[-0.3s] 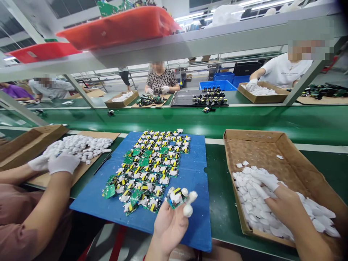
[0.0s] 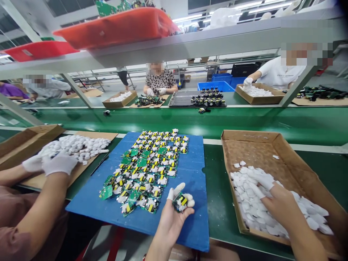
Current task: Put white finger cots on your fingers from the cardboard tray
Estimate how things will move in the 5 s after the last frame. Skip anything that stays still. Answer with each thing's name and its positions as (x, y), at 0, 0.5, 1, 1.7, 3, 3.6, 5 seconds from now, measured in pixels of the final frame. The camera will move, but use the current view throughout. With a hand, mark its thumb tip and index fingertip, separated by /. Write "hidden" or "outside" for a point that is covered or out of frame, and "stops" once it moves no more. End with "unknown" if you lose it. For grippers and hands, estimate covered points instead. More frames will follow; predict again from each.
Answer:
small green circuit board: (182, 202) (193, 192) (195, 192) (192, 195) (194, 215) (202, 243) outside
left hand: (176, 189)/(182, 184) (192, 195)/(192, 185) (195, 200)/(197, 183) (193, 199)/(190, 186) (192, 217)/(195, 205) (208, 255)/(204, 223) outside
right hand: (263, 190)/(252, 179) (263, 190)/(249, 179) (263, 193)/(249, 186) (261, 192)/(247, 183) (205, 218)/(200, 208) (217, 255)/(212, 245) outside

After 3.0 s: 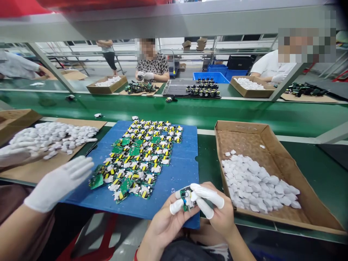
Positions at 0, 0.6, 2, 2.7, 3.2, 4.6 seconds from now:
small green circuit board: (187, 199) (195, 222) outside (199, 235) (198, 231) (195, 223)
left hand: (185, 201)/(189, 189) (201, 232)/(196, 205) outside/(208, 250) outside/(206, 212) outside/(205, 213) (192, 239)/(203, 209)
right hand: (198, 200)/(193, 192) (209, 231)/(205, 223) outside outside/(181, 226) outside/(184, 226) (200, 246)/(185, 228)

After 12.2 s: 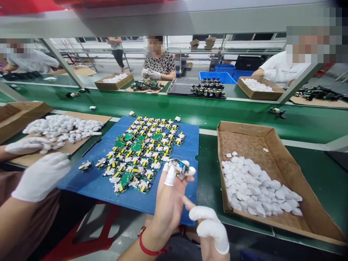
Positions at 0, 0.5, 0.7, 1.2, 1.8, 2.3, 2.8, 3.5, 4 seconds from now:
small green circuit board: (180, 168) (175, 166) (173, 165) (168, 163) (151, 168) (164, 180) (166, 187) (173, 183) (180, 181)
left hand: (173, 165)/(178, 164) (168, 163)/(176, 164) (165, 161)/(172, 162) (160, 159)/(168, 158) (146, 164)/(154, 164) (159, 177)/(166, 174) (162, 186)/(171, 178) (175, 183)/(176, 175) (176, 177)/(185, 169)

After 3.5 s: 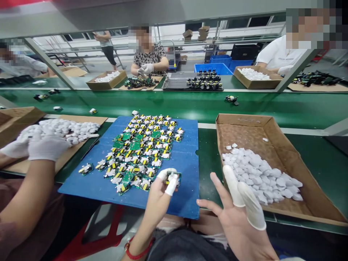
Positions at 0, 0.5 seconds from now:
left hand: (175, 179)/(177, 172) (176, 174)/(185, 165)
right hand: (277, 227)/(247, 191) (234, 213)/(223, 184)

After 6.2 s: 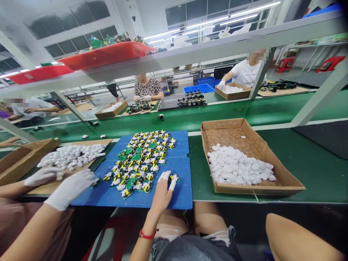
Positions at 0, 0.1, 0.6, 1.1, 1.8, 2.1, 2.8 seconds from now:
left hand: (174, 181)/(171, 172) (173, 181)/(171, 171) (173, 181)/(171, 171) (182, 174)/(186, 162) (174, 178)/(176, 171) (177, 184)/(174, 173) (179, 188)/(176, 177)

